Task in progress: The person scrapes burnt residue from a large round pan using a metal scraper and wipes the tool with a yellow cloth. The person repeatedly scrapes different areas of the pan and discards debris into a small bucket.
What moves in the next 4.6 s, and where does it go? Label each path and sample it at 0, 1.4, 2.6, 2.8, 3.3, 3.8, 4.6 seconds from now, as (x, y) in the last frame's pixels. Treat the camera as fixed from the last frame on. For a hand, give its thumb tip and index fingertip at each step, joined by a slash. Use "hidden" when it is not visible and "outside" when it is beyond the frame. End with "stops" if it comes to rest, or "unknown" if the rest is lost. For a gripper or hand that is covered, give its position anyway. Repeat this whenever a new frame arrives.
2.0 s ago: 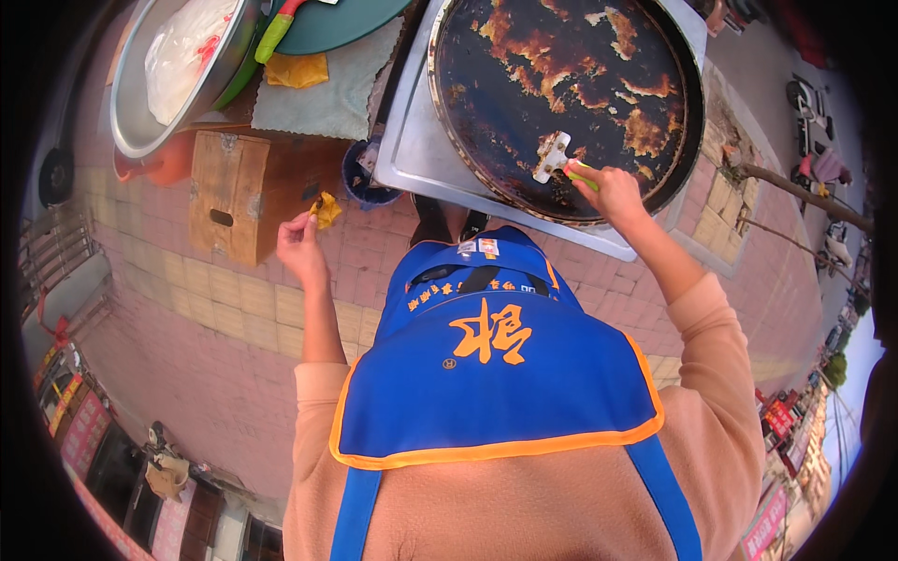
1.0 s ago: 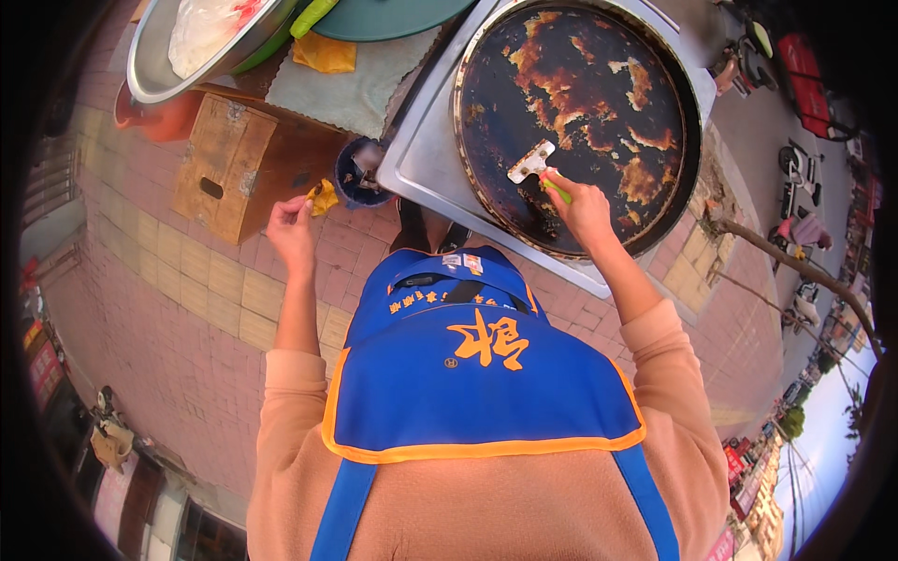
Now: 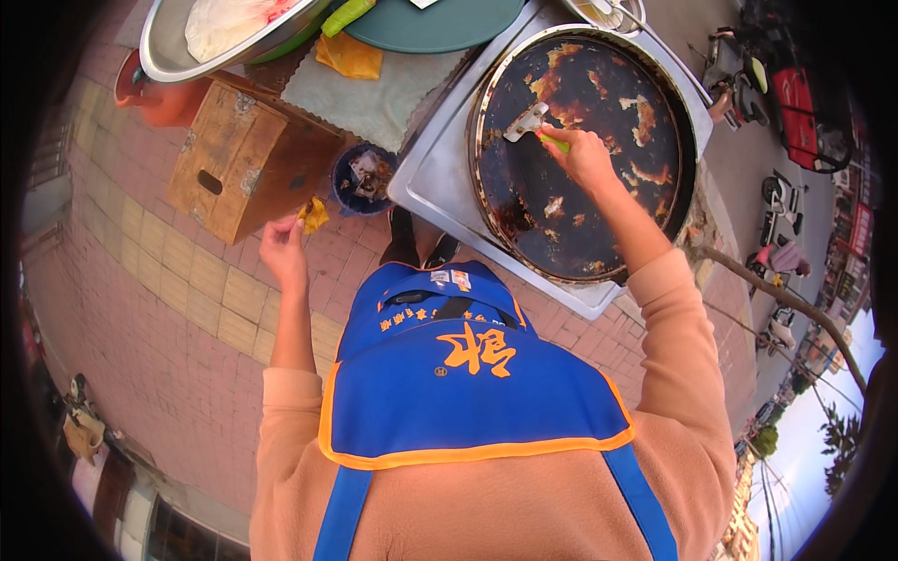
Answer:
metal scraper with green and red handle: (535, 128) (535, 94) (336, 238) (336, 235) (334, 229) (333, 227) (328, 241)
small soiled yellow cloth: (313, 215) (326, 206) (282, 231) (284, 229) (282, 224) stops
left hand: (299, 220)/(293, 225) (310, 209)/(303, 214) (274, 219)/(255, 216) (276, 218)/(258, 212) (274, 212)/(254, 208) (263, 208)/(244, 202) (274, 214)/(243, 207)
right hand: (547, 143)/(543, 129) (546, 121)/(558, 96) (392, 236)/(362, 233) (393, 235)/(362, 231) (392, 233)/(358, 223) (395, 233)/(358, 221) (394, 248)/(350, 239)

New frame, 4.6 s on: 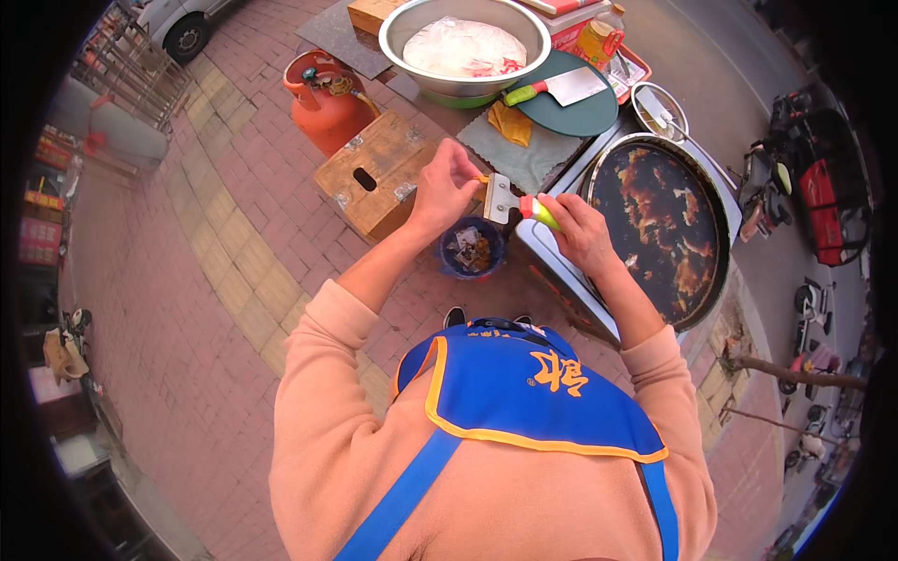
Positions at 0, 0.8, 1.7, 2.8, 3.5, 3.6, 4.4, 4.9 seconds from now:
metal scraper with green and red handle: (516, 203) (530, 198) (565, 216) (646, 303) (618, 257) (595, 239) (559, 252) (550, 258)
small soiled yellow cloth: (481, 187) (499, 204) (472, 222) hidden hidden hidden hidden hidden
larger folded yellow cloth: (509, 123) (509, 123) (509, 123) (509, 123) (515, 171) (530, 176) (530, 221) (515, 224)
left hand: (475, 182)/(463, 163) (483, 192)/(465, 174) (459, 214)/(445, 206) (499, 131)/(479, 136) (495, 178)/(490, 175) (512, 183)/(508, 173) (516, 238)/(525, 211) (510, 243)/(515, 228)
right hand: (554, 224)/(542, 195) (563, 221)/(555, 197) (573, 249)/(570, 246) (636, 329)/(638, 320) (618, 287)/(613, 287) (600, 270)/(591, 268) (562, 272)/(558, 263) (552, 282)/(560, 260)

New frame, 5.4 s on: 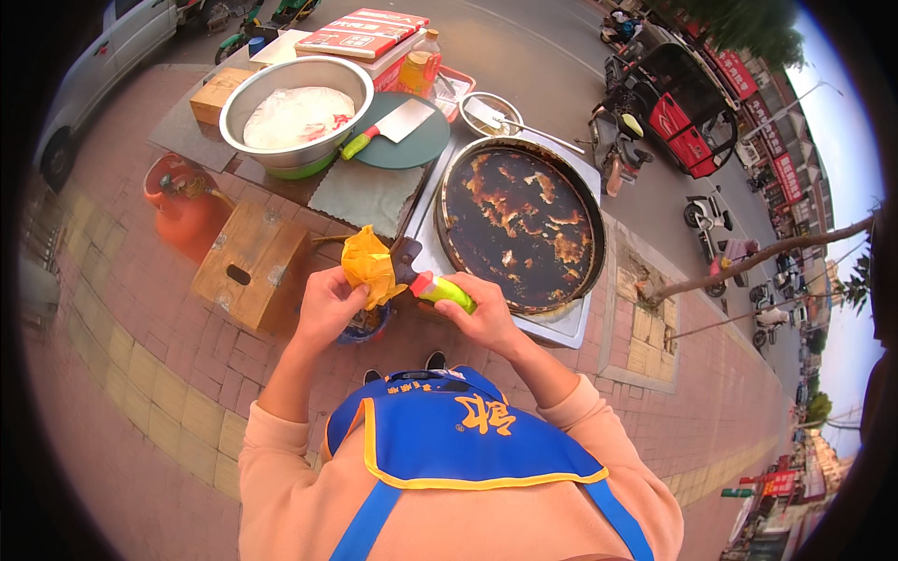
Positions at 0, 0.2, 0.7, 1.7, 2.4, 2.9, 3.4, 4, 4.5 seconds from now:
metal scraper with green and red handle: (420, 282) (432, 277) (436, 279) (426, 306) (434, 326) (425, 326) (423, 317) (433, 272) (442, 262)
larger folded yellow cloth: (370, 265) (373, 263) (379, 267) (351, 284) (339, 338) (320, 344) (322, 340) (283, 239) (338, 254)
left hand: (367, 287)/(376, 275) (377, 280)/(380, 264) (381, 285)/(382, 263) (368, 299)/(364, 282) (382, 344)/(380, 304) (372, 354)/(371, 319) (376, 347)/(366, 316) (292, 243)/(292, 223) (349, 272)/(347, 255)
right hand: (436, 306)/(435, 283) (446, 304)/(446, 282) (457, 308)/(455, 280) (450, 329)/(446, 300) (465, 347)/(456, 310) (457, 344)/(446, 311) (458, 335)/(447, 302) (461, 293)/(451, 298) (463, 291)/(457, 289)

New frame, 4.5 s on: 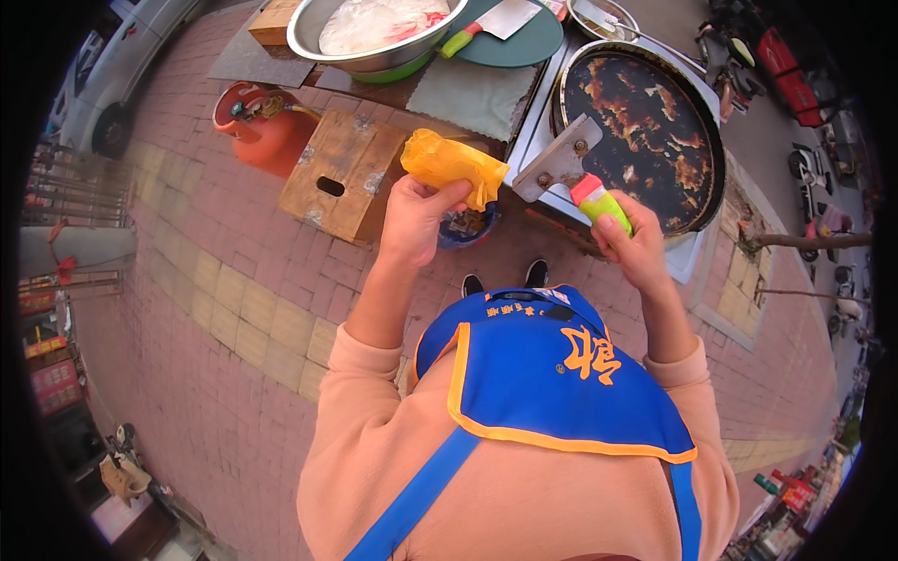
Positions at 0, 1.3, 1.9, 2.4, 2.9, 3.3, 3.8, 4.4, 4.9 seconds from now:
metal scraper with green and red handle: (575, 178) (586, 190) (595, 201) (600, 212) (610, 215) (599, 219) (580, 223) (573, 217) (607, 214)
larger folded yellow cloth: (453, 165) (513, 201) (530, 190) (546, 214) (551, 212) (544, 203) (559, 163) (516, 132) (500, 137)
left hand: (464, 184)/(461, 163) (465, 195)/(507, 182) (512, 192)/(528, 183) (537, 218)/(540, 204) (536, 220)/(543, 209) (534, 216)/(539, 200) (534, 178)/(539, 165) (494, 133)/(503, 112) (468, 135)/(494, 115)
right hand: (598, 216)/(590, 211) (605, 229)/(602, 212) (615, 242)/(607, 231) (622, 252)/(621, 233) (633, 253)/(634, 232) (626, 259)/(628, 237) (611, 262)/(614, 240) (609, 247)/(604, 229) (637, 246)/(628, 230)

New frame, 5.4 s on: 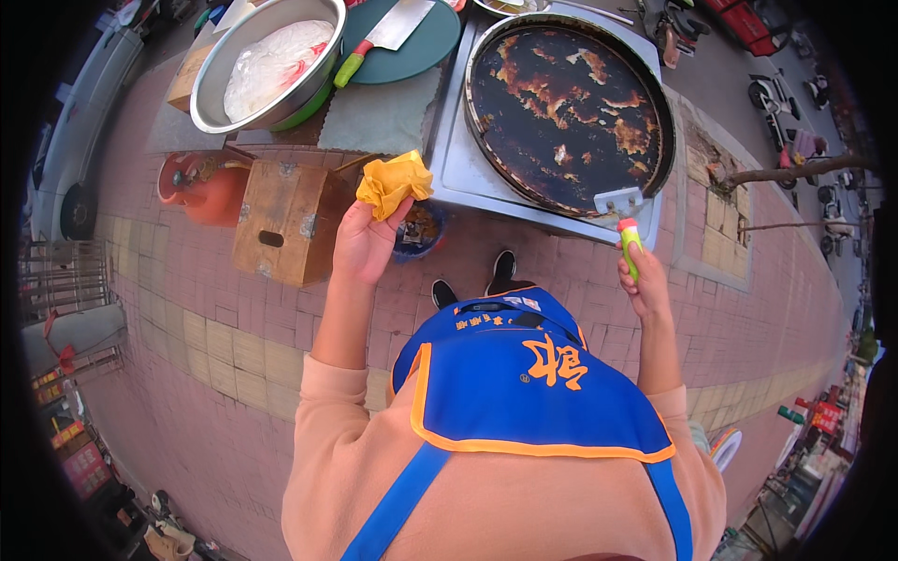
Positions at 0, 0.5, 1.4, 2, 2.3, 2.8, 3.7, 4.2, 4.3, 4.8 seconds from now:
metal scraper with green and red handle: (624, 220) (633, 213) (601, 205) (615, 198) (621, 195) (626, 189) (634, 180) (633, 175) (635, 174) (637, 167)
larger folded yellow cloth: (394, 184) (433, 153) (433, 99) (425, 102) (427, 103) (429, 104) (441, 110) (446, 112) (447, 112) (455, 114)
left hand: (365, 194)/(381, 170) (412, 157)/(423, 141) (416, 97)/(433, 90) (410, 97)/(428, 93) (410, 98)/(429, 94) (412, 100)/(430, 94) (424, 105)/(443, 97) (431, 106)/(449, 99) (431, 105)/(448, 98) (439, 109)/(456, 102)
right hand: (631, 243)/(619, 250) (625, 232)/(631, 229) (591, 211)/(605, 208) (610, 201)/(614, 203) (616, 199)/(620, 200) (622, 192)/(625, 195) (631, 183)/(632, 185) (632, 180)/(633, 181) (633, 179)/(633, 180) (637, 170)/(638, 173)

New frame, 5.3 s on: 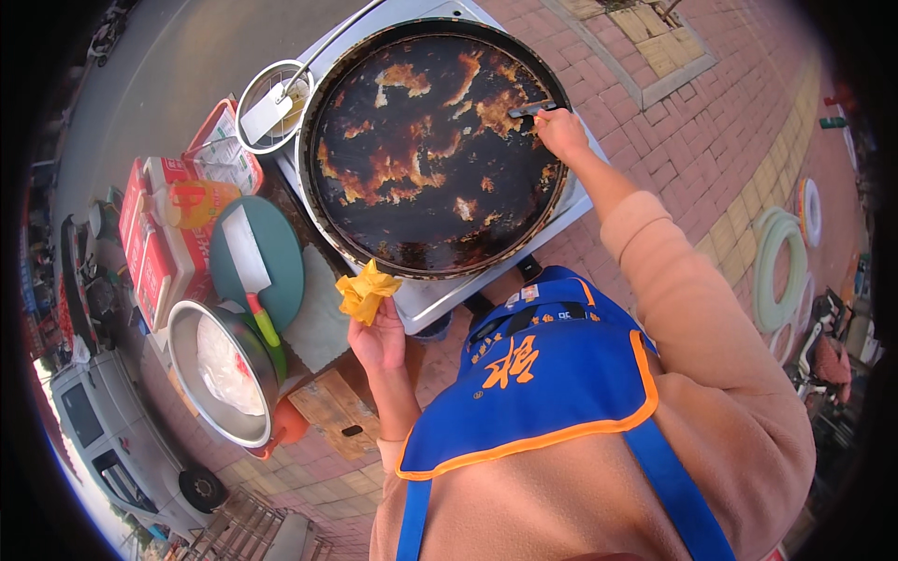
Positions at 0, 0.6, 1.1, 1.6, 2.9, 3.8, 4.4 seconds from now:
metal scraper with green and red handle: (535, 112) (533, 112) (522, 95) (521, 93) (505, 78) (480, 62) (478, 61)
larger folded yellow cloth: (366, 290) (376, 293) (381, 304) (398, 291) (413, 286) (425, 296) (427, 297)
left hand: (354, 305)/(358, 281) (362, 306)/(365, 283) (366, 318)/(369, 293) (384, 307)/(386, 284) (397, 302)/(399, 279) (411, 314)/(408, 291) (412, 318)/(411, 295)
right hand: (538, 119)/(540, 115) (538, 120)/(538, 116) (525, 101)/(526, 96) (525, 102)/(525, 99) (513, 86)/(511, 80) (488, 64)/(485, 59) (487, 67)/(483, 62)

